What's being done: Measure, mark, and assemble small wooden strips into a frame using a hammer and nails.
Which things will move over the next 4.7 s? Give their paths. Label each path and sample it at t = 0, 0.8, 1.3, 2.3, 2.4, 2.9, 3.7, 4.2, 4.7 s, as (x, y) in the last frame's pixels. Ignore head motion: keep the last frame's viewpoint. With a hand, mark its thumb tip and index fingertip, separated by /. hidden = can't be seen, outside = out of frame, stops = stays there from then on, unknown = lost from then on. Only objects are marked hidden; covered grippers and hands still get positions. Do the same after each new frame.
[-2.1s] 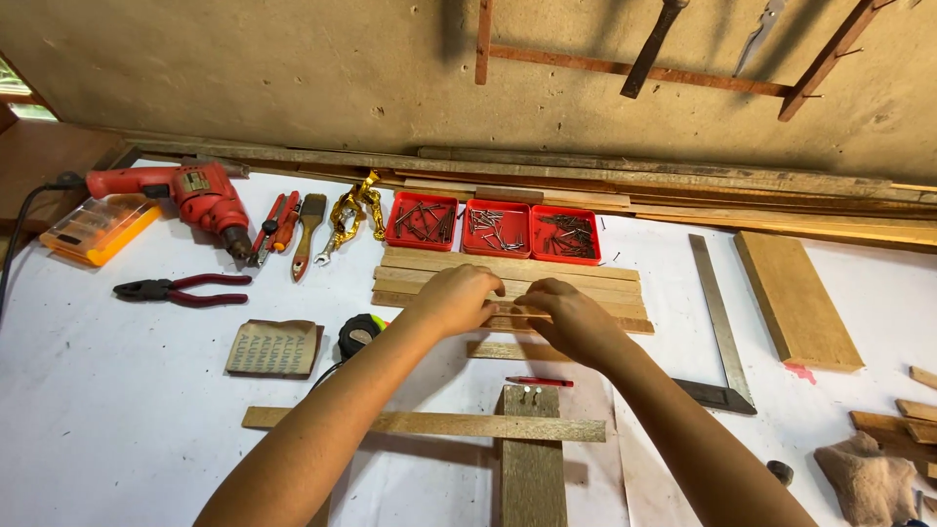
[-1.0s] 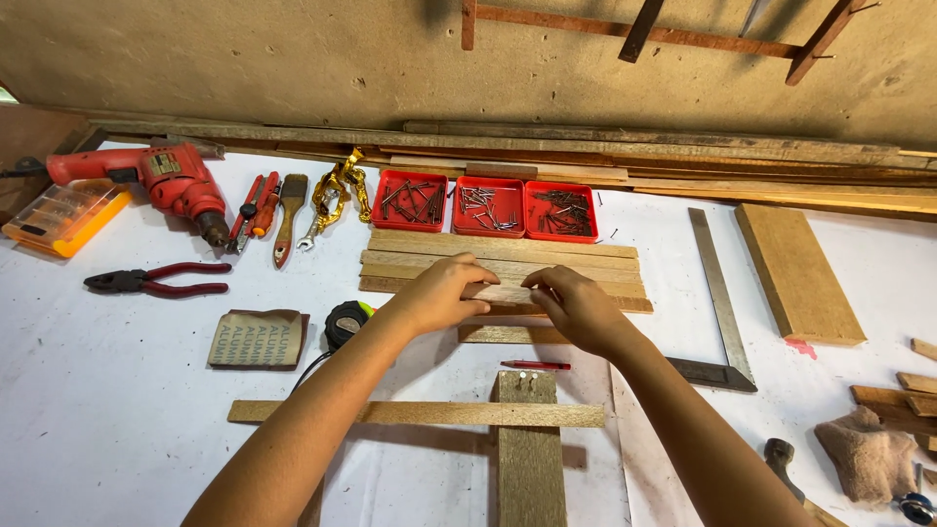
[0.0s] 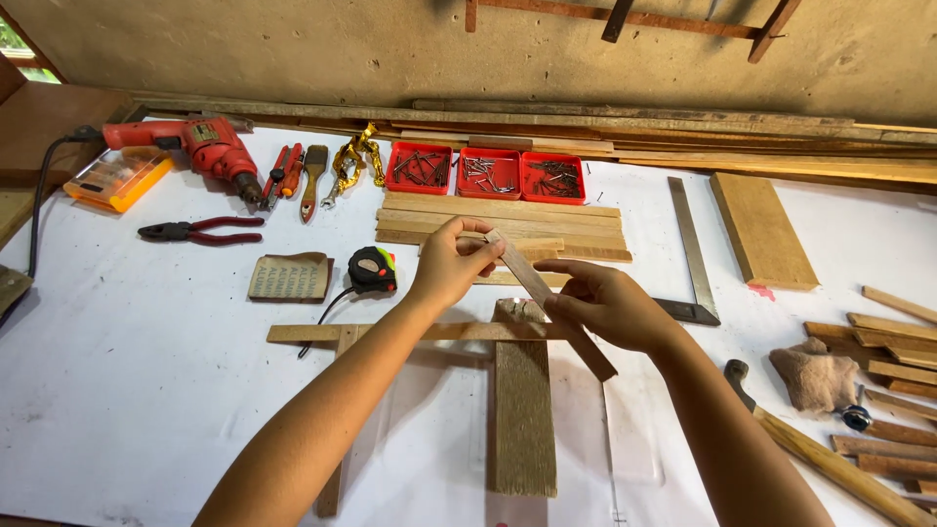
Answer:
short wooden strip: (549, 303) (537, 404) stops
long wooden strip with nailed crosspiece: (432, 331) (432, 331) (407, 327) (411, 324) (411, 323) (414, 321) (420, 323) (410, 332) (417, 332)
left hand: (501, 244)/(492, 234) (494, 342)/(504, 314) (502, 337)/(514, 314) (505, 335)/(508, 322) (508, 335)/(510, 322) (509, 334)/(510, 322) (506, 345)/(501, 343) (506, 335)/(504, 319) (516, 340)/(516, 340)
right hand: (550, 298)/(537, 266) (531, 390)/(521, 326) (524, 393)/(527, 327) (520, 404)/(526, 333) stops

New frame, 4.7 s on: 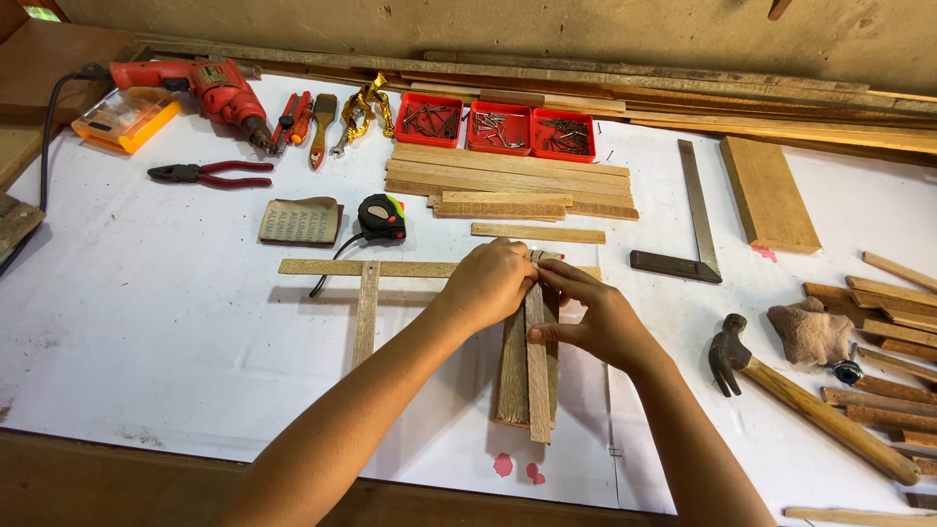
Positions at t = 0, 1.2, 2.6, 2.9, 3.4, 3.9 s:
short wooden strip: (536, 354) (530, 347) (530, 350) (514, 349) stops
left hand: (527, 282)/(527, 283) (529, 288)/(523, 267) (522, 280)/(537, 259) (522, 255)/(531, 240) (547, 149)/(549, 140) (533, 135)/(531, 131)
right hand: (532, 339)/(537, 270) (549, 368)/(550, 322) (550, 282)/(549, 265) (550, 268)/(556, 245) (580, 139)/(580, 131) (550, 141)/(544, 133)

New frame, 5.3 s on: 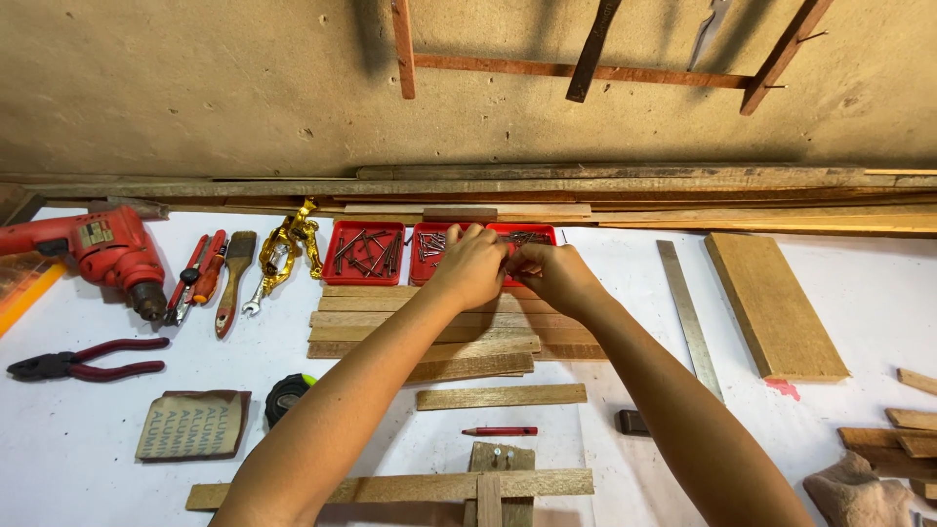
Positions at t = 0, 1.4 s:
small metal nail: (509, 263) (471, 521)
left hand: (501, 271)/(500, 261) outside/(473, 495)
right hand: (516, 278)/(511, 269) outside

